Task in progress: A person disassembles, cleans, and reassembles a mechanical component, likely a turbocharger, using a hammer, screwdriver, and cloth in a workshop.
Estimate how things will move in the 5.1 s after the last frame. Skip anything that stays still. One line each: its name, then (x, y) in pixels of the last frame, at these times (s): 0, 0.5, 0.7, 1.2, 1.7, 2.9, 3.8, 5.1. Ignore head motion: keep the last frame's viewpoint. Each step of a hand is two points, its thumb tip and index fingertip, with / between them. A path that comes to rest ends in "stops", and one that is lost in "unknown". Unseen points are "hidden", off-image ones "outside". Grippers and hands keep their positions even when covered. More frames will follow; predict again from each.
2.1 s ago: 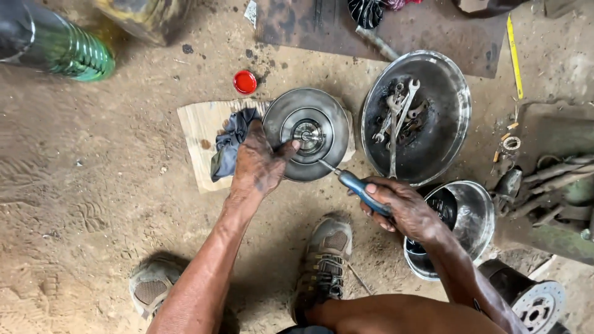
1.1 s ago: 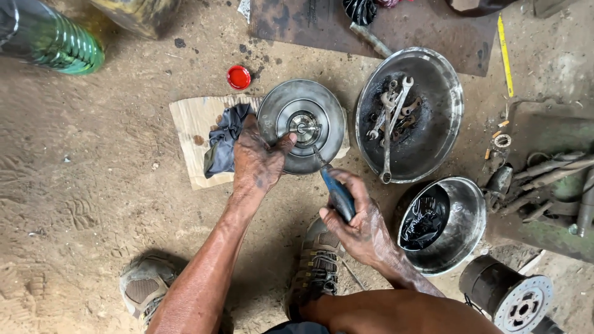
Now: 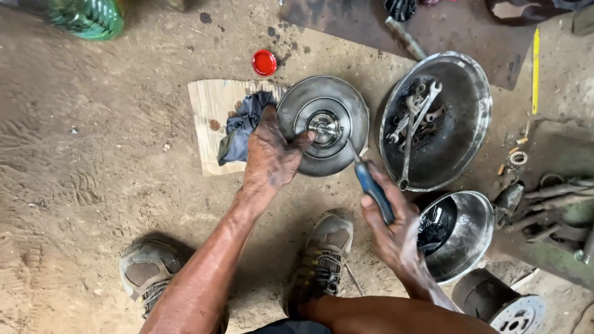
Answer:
blue-handled screwdriver: (368, 181) (363, 185) (365, 181) (361, 171) (363, 172) (370, 189) (372, 181) (372, 177)
left hand: (313, 127)/(289, 118) (320, 130)/(293, 115) (320, 124)/(290, 109) (317, 130)/(289, 111) (311, 128)/(284, 110) (325, 133)/(297, 111) (328, 125)/(299, 109) (321, 125)/(296, 113)
right hand: (361, 197)/(365, 169) (358, 195)/(359, 170) (359, 193)/(361, 169) (359, 180)/(354, 156) (363, 188)/(365, 167) (366, 198)/(366, 179) (369, 191)/(367, 169) (371, 191)/(368, 173)

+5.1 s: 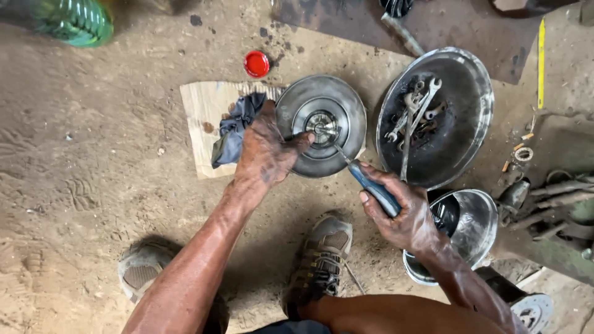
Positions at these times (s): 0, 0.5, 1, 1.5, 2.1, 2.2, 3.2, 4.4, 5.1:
round metal turbocharger core with shaft: (321, 126) (319, 128) (319, 130) (320, 127) (315, 119) (317, 124) (320, 128) (313, 130) (301, 130)
blue-handled screwdriver: (366, 180) (365, 181) (362, 181) (362, 191) (347, 187) (348, 192) (361, 186) (357, 189) (363, 191)
left hand: (311, 128)/(285, 116) (308, 134)/(285, 119) (304, 133)/(283, 117) (308, 130)/(287, 119) (311, 127)/(285, 116) (310, 127)/(284, 116) (309, 134)/(282, 111) (305, 146)/(281, 116) (299, 153)/(286, 111)
right hand: (364, 194)/(361, 175) (358, 191)/(354, 171) (363, 197)/(362, 178) (360, 220)/(349, 182) (328, 218)/(332, 184) (326, 220)/(331, 185) (341, 177)/(338, 171) (337, 178)/(332, 177) (338, 187)/(353, 166)

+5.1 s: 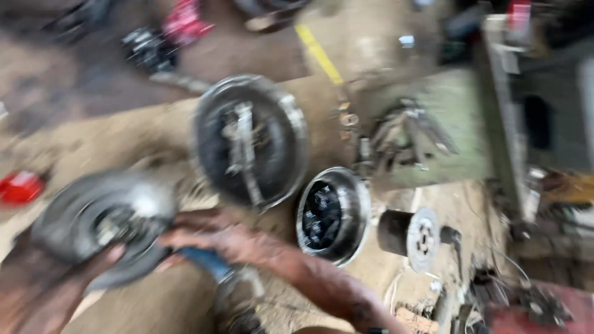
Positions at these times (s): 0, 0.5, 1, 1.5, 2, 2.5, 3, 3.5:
round metal turbocharger core with shaft: (110, 225) (113, 224) (117, 223) (122, 222) (130, 217) (126, 215) (124, 213) (123, 218)
blue-handled screwdriver: (192, 252) (196, 247) (200, 243) (203, 239) (197, 227) (194, 229) (174, 221) (174, 237)
right hand: (167, 264)/(158, 241) (219, 239)/(197, 237) (242, 217)/(240, 202) (200, 232)/(194, 219) (191, 236)/(183, 230) (190, 234)/(181, 233) (181, 233)/(170, 225) (182, 249)/(156, 229)

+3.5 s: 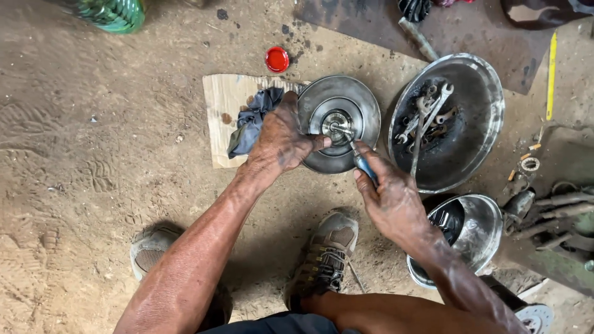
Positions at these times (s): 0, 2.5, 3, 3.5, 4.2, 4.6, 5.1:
round metal turbocharger core with shaft: (337, 123) (339, 120) (346, 117) (340, 116) (320, 114) (330, 116) (339, 116)
blue-handled screwdriver: (362, 162) (363, 135) (372, 136) (359, 131) (344, 131) (357, 149) (376, 152)
left hand: (328, 134)/(305, 110) (338, 143)/(302, 107) (341, 135)/(308, 97) (337, 139)/(307, 114) (318, 130)/(285, 101) (331, 135)/(298, 103) (336, 141)/(308, 115)
right hand: (361, 176)/(354, 147) (375, 175)/(394, 168) (394, 184)/(411, 174) (373, 170)/(390, 165) (364, 165)/(362, 153) (364, 176)/(358, 151) (375, 167)/(371, 141)

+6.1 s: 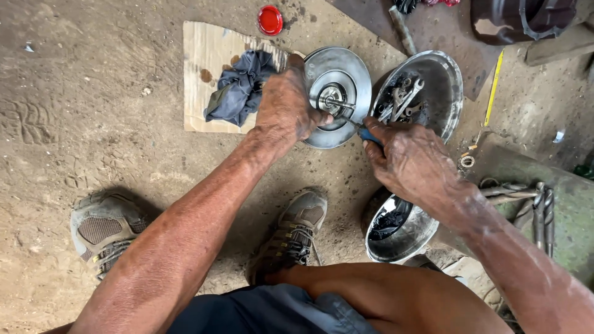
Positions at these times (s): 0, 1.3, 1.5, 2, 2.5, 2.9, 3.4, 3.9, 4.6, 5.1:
round metal turbocharger core with shaft: (333, 97) (326, 88) (330, 91) (332, 91) (332, 89) (331, 89) (333, 87) (346, 107) (331, 95) (327, 95)
blue-handled screwdriver: (366, 134) (359, 137) (364, 138) (367, 132) (366, 124) (364, 121) (366, 116) (363, 125) (378, 111) (373, 106)
left hand: (327, 120)/(303, 88) (330, 108)/(292, 60) (331, 111)/(297, 68) (334, 115)/(299, 73) (332, 115)/(298, 70) (333, 113)/(298, 66) (334, 112)/(298, 68) (338, 125)/(328, 83) (327, 115)/(301, 73) (327, 112)/(302, 70)
right hand: (373, 145)/(369, 131) (358, 142)/(359, 121) (361, 141)/(361, 120) (369, 140)/(365, 117) (371, 138)/(363, 115) (369, 135)/(362, 112) (372, 140)/(367, 118) (363, 143)/(367, 92) (344, 113)/(365, 113) (337, 109)/(358, 111)

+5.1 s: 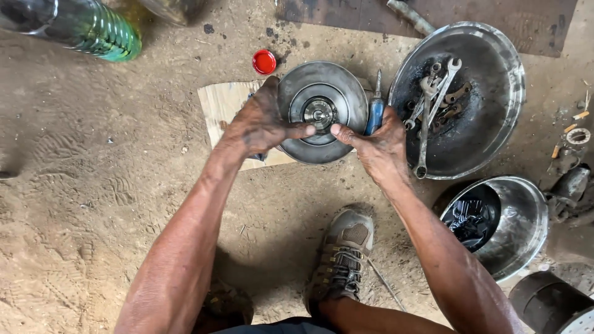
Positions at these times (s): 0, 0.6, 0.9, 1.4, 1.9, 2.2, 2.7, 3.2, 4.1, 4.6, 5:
round metal turbocharger core with shaft: (320, 112) (325, 116) (321, 114) (316, 107) (322, 110) (318, 102) (292, 124) (284, 132) (300, 130) (285, 133) (267, 142)
blue-handled screwdriver: (376, 109) (380, 109) (377, 105) (372, 101) (378, 106) (377, 100) (355, 116) (344, 125) (332, 108) (329, 104) (332, 111)
left hand: (320, 130)/(292, 97) (319, 131)/(290, 97) (319, 130)/(285, 100) (319, 129)/(286, 97) (323, 125)/(288, 94) (314, 127)/(279, 91) (279, 106)/(268, 104) (260, 114)/(256, 111) (286, 116)/(275, 116) (258, 116)/(264, 110) (256, 112)/(262, 106)
right hand: (333, 124)/(364, 118) (334, 123)/(359, 118) (331, 118)/(361, 113) (334, 124)/(359, 122) (337, 118)/(361, 117) (328, 112)/(356, 111) (308, 130)/(337, 126) (294, 135)/(324, 136) (301, 137)/(323, 121) (298, 124)/(327, 123) (336, 79)/(320, 106)

